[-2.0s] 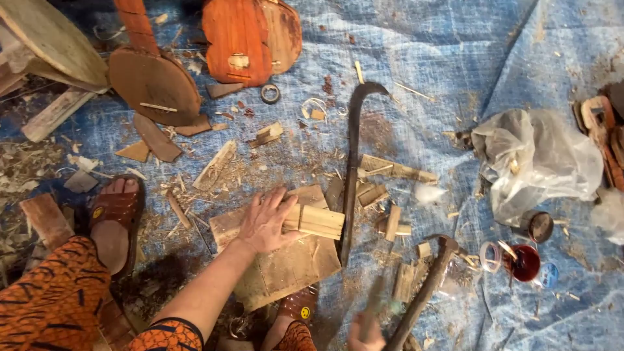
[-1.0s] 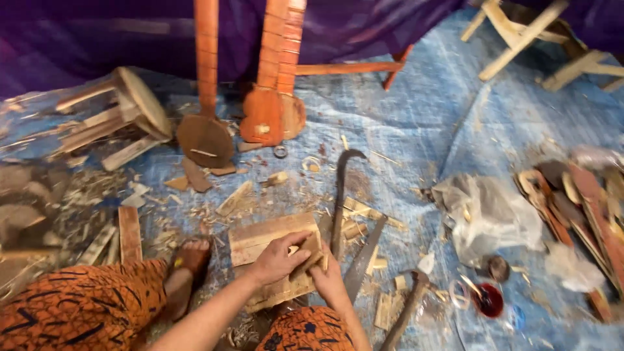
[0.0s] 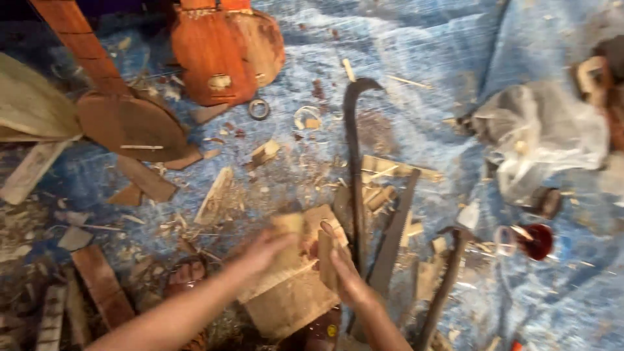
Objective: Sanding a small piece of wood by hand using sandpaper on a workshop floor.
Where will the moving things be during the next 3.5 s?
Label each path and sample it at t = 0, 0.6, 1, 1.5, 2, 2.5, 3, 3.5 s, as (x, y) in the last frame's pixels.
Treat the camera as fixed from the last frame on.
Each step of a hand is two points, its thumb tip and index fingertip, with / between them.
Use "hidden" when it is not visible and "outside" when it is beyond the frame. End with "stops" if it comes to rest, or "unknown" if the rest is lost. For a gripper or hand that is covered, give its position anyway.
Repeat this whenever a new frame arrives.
small pale wood piece: (287, 239) (307, 217) (301, 240) (303, 243) (294, 242) (288, 250) (289, 244) (281, 249)
hand saw: (388, 252) (388, 252) (388, 252) (388, 252) (388, 252) (388, 252) (380, 267) (380, 265)
left hand: (292, 240)/(289, 234) (302, 223)/(305, 208) (285, 243)/(297, 232) (282, 249)/(296, 238) (286, 246)/(288, 244) (290, 256)/(283, 243) (281, 243)/(279, 228) (272, 270)/(271, 233)
right hand: (330, 253)/(322, 224) (313, 225)/(334, 196) (303, 243)/(302, 217) (300, 242)/(302, 231) (289, 270)/(300, 212) (277, 277)/(292, 225) (377, 320)/(385, 303) (352, 336)/(361, 309)

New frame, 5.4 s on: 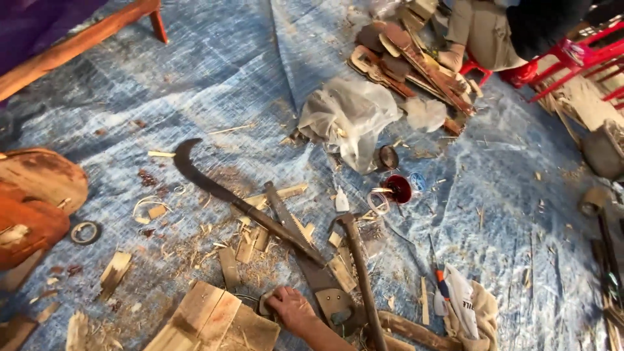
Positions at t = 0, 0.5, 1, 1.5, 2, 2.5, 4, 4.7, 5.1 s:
piece of sandpaper: (266, 304) hidden hidden hidden (156, 333) outside hidden outside hidden
right hand: (276, 312)/(267, 300) (248, 317)/(239, 309) outside outside (174, 342)/(140, 342) outside outside outside (229, 344)/(216, 339)

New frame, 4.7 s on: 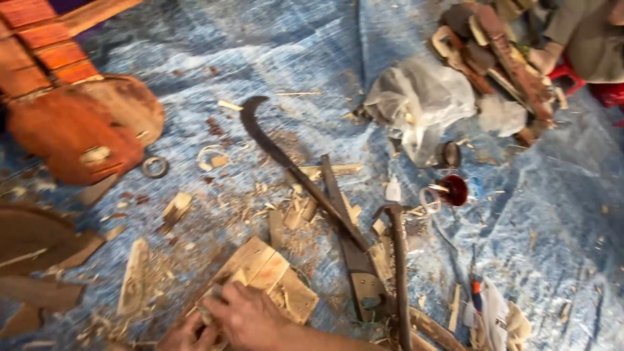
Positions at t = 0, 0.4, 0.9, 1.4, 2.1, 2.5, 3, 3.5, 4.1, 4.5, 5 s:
small pale wood piece: (210, 307) (224, 303) (219, 304) (226, 333) (215, 335) (216, 330) outside (222, 348) (223, 329) (226, 329) (216, 334)
piece of sandpaper: (215, 293) hidden hidden hidden hidden (208, 336) (212, 338) (211, 326) (221, 305) (232, 282) (224, 282)
left hand: (212, 331)/(213, 317) (207, 329)/(198, 310) (230, 325)/(220, 297) (222, 345)/(223, 314) (193, 335)/(215, 313) (198, 331)/(233, 323) (218, 341)/(239, 342) (222, 350)/(227, 329) outside/(219, 304) outside/(222, 309) (191, 324)/(232, 313)
right hand: (225, 320)/(214, 305) (273, 272)/(262, 265) (238, 300)/(228, 274) (214, 324)/(200, 312) (269, 266)/(246, 261) outside/(197, 337) (211, 323)/(215, 326) (214, 311)/(213, 305) (230, 319)/(232, 298) (224, 293)/(231, 292) (225, 314)/(216, 305)

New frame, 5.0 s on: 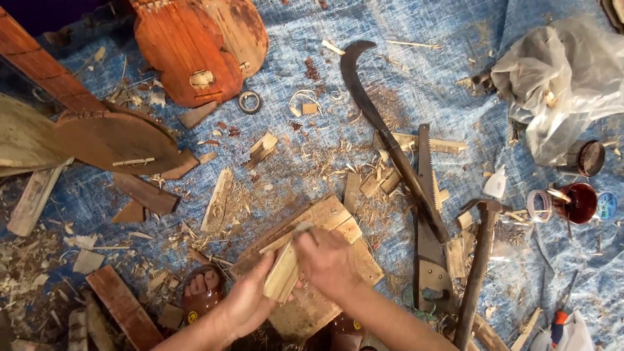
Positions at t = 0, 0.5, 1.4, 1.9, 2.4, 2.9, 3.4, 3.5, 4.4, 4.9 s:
small pale wood piece: (284, 271) (285, 252) (285, 268) (287, 257) (294, 278) (285, 285) (286, 263) (287, 274) (288, 265) (283, 267)
piece of sandpaper: (303, 229) (266, 263) (334, 221) (322, 226) (310, 230) (305, 238) (313, 231) (315, 229) (330, 217) hidden
left hand: (265, 254)/(300, 257) (272, 256)/(296, 263) (278, 255)/(289, 252) (278, 253)/(296, 242) (282, 263)/(313, 270) (277, 262)/(297, 278) (274, 253)/(302, 268) (273, 255)/(296, 256) (274, 259)/(284, 255) (272, 258)/(282, 247)
right hand: (297, 258)/(292, 247) (269, 272)/(268, 278) (331, 227)/(328, 232) (274, 287)/(285, 279) (318, 229)/(313, 231) (301, 241)/(296, 242) (282, 261)/(286, 264) (296, 268)/(285, 258) (326, 223)/(322, 226) (294, 270)/(293, 260)

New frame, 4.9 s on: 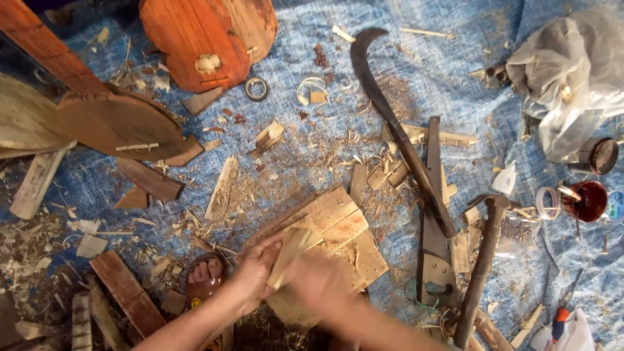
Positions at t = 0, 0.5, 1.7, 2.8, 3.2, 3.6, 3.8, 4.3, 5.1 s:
small pale wood piece: (289, 255) (283, 264) (293, 255) (295, 257) (298, 246) (301, 283) (289, 247) (286, 258) (298, 251)
piece of sandpaper: hidden hidden (291, 245) (307, 238) (326, 216) (301, 234) (333, 209) (303, 228) (341, 215)
left hand: (278, 246)/(288, 235) (283, 246)/(299, 243) (295, 289)/(304, 248) (295, 291)/(299, 241) (295, 262)/(291, 234) (299, 278)/(294, 250) (279, 259)/(282, 239) (281, 258)/(287, 242) (282, 260)/(286, 233)
right hand: (300, 260)/(299, 250) (305, 239)/(303, 234) (296, 261)/(296, 253) (317, 255)/(319, 261) (332, 224)/(325, 217) (308, 246)/(305, 242) (339, 223)/(335, 215) (307, 237)/(305, 220) (342, 224)/(329, 211)

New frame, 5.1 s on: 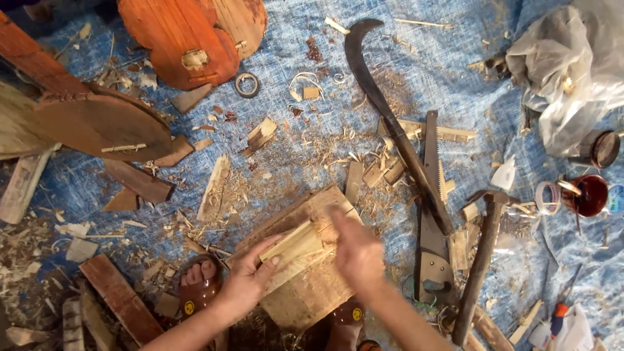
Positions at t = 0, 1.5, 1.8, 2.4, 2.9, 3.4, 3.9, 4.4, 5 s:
small pale wood piece: (293, 250) (287, 244) (281, 250) (269, 241) (280, 242) (288, 248) (281, 242) (283, 225) (284, 243)
piece of sandpaper: (334, 213) (299, 245) (309, 235) (304, 231) (320, 213) (306, 217) (308, 216) (291, 228) hidden
left hand: (277, 260)/(281, 232) (274, 259)/(280, 237) (265, 252)/(273, 242) (254, 243)/(261, 230) (264, 248)/(264, 222) (281, 259)/(286, 243) (274, 260)/(280, 240) (271, 253)/(276, 233) (287, 281)/(284, 243)
right hand: (335, 222)/(322, 209) (308, 244)/(302, 232) (321, 241)/(312, 231) (306, 248)/(293, 233) (339, 233)/(315, 217) (315, 231)/(306, 214) (303, 229)/(294, 208) (304, 239)/(296, 227) (296, 260)/(296, 246)

